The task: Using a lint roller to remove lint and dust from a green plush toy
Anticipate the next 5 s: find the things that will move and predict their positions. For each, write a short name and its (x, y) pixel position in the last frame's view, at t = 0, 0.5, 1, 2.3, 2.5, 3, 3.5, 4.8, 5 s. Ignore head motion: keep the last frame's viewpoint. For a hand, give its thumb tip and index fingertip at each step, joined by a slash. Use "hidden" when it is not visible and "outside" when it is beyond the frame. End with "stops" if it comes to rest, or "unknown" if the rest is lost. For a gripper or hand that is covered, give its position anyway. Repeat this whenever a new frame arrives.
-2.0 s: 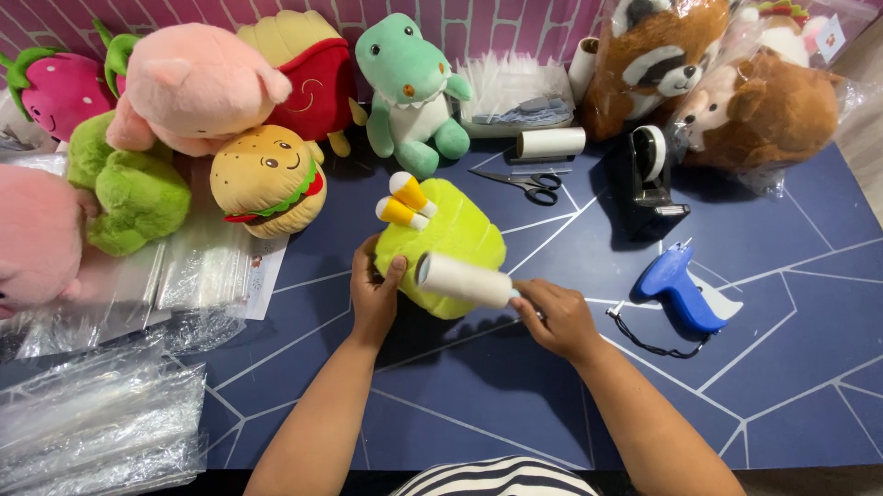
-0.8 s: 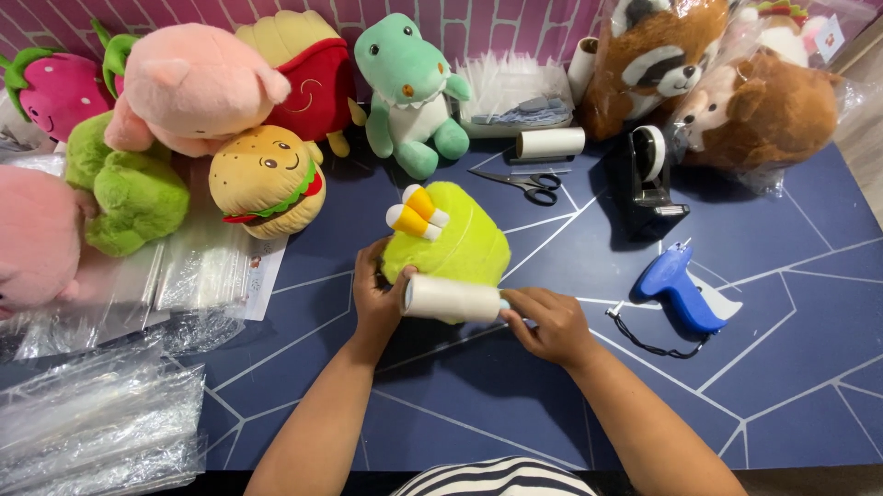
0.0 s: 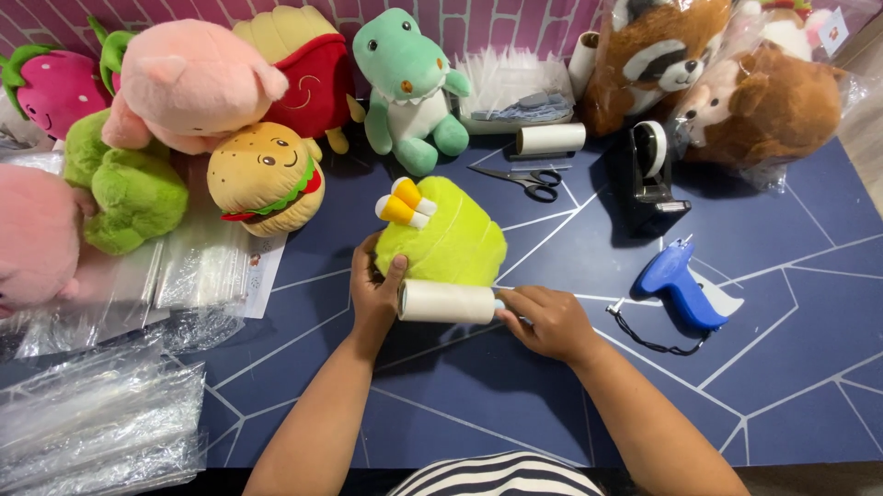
lime green plush toy: (441, 244) (440, 246) (438, 243) (461, 248) (440, 249) (421, 239) (433, 247) (438, 249) (443, 256)
lint roller with light blue handle: (447, 303) (503, 219) (460, 278) (528, 208) (514, 216) (473, 271) (507, 230) (479, 308) (507, 248)
left hand: (402, 257)/(381, 234) (397, 253)/(380, 235) (392, 251)/(380, 232) (421, 267)/(398, 232) (411, 268)/(376, 223) (408, 267)/(366, 217) (415, 286)/(373, 221) (414, 291)/(379, 228) (422, 295)/(383, 223)
right hand: (496, 305)/(499, 290) (533, 263)/(528, 263) (505, 294)/(501, 285) (546, 252)/(526, 257) (537, 258)/(518, 254) (514, 291)/(510, 280) (543, 271)/(537, 263) (522, 307)/(524, 287) (548, 279)/(548, 262)

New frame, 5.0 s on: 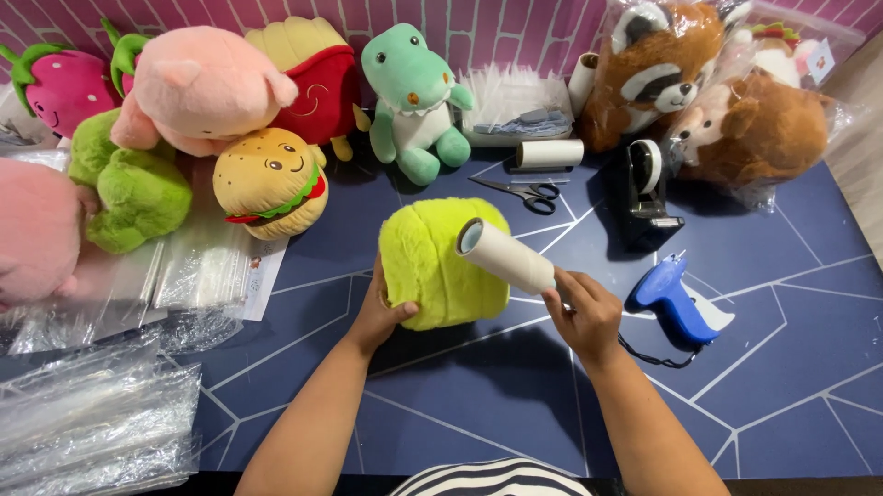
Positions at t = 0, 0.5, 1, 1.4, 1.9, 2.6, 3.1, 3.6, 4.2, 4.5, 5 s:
lime green plush toy: (443, 263) (440, 258) (464, 268) (455, 259) (460, 268) (460, 262) (471, 280) (472, 280) (470, 273) (460, 270) (449, 262)
lint roller with light blue handle: (506, 256) (467, 330) (478, 221) (459, 225) (470, 218) (452, 314) (473, 222) (473, 237) (459, 318) (486, 211) (454, 280)
left hand: (422, 301)/(385, 229) (406, 281)/(377, 232) (436, 301)/(402, 227) (443, 312)/(397, 227) (448, 323)/(400, 224) (451, 328)/(411, 233) (444, 340)/(414, 240) (444, 340)/(416, 241) (456, 343)/(424, 236) (437, 323)/(404, 233) (425, 314)/(393, 231)
right hand: (546, 288)/(546, 271) (511, 319)/(524, 307) (537, 242)/(543, 249) (511, 234)/(531, 247) (528, 233)/(539, 245) (506, 276)/(538, 294) (533, 232)/(544, 250) (533, 237)/(546, 256) (518, 278)/(541, 296) (544, 224)/(547, 247) (515, 259)/(526, 277)

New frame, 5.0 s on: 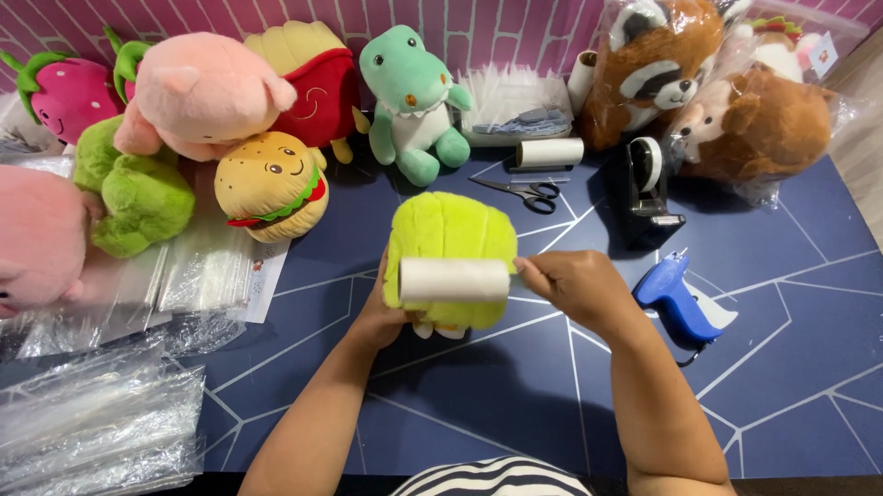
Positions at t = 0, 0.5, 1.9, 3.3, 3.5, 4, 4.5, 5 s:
lime green plush toy: (451, 262) (447, 260) (435, 252) (441, 252) (440, 250) (450, 261) stops
lint roller with light blue handle: (455, 280) (468, 261) (487, 232) (478, 249) (466, 295) (487, 207) (463, 292) (475, 232)
left hand: (427, 314)/(394, 232) (424, 313)/(392, 231) (406, 297)/(406, 247) (425, 304)/(385, 230) (423, 304)/(382, 229) (426, 313)/(392, 234) stops
right hand: (517, 259)/(528, 276) (527, 247)/(540, 272) (543, 227)/(551, 263) (532, 236)/(541, 266) (521, 263)/(541, 286) (539, 220)/(546, 252) (519, 259)/(537, 284) (527, 232)/(544, 264)

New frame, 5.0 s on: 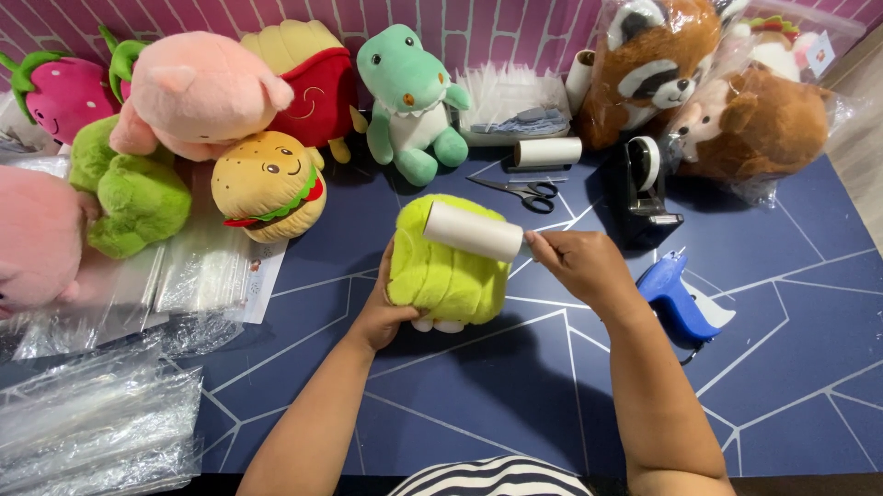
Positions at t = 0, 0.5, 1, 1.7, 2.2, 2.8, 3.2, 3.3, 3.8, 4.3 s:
lint roller with light blue handle: (473, 231) (466, 254) (473, 245) (486, 209) (460, 300) (465, 255) (459, 303) (464, 256) (456, 293) (486, 178)
left hand: (424, 315)/(392, 234) (427, 313)/(394, 234) (426, 315)/(393, 236) (439, 324)/(405, 231) (445, 328)/(409, 235) (441, 325)/(407, 233) (443, 324)/(408, 232) (441, 324)/(408, 234) (444, 325)/(410, 230) (440, 313)/(410, 236)
right hand: (526, 231)/(543, 263) (524, 245)/(542, 275) (526, 241)/(535, 265) (539, 222)/(555, 251) (515, 280)/(531, 290) (519, 254)/(533, 264) (515, 276)/(532, 289) (524, 257)/(537, 271) (511, 270)/(534, 292) (485, 266)/(511, 246)

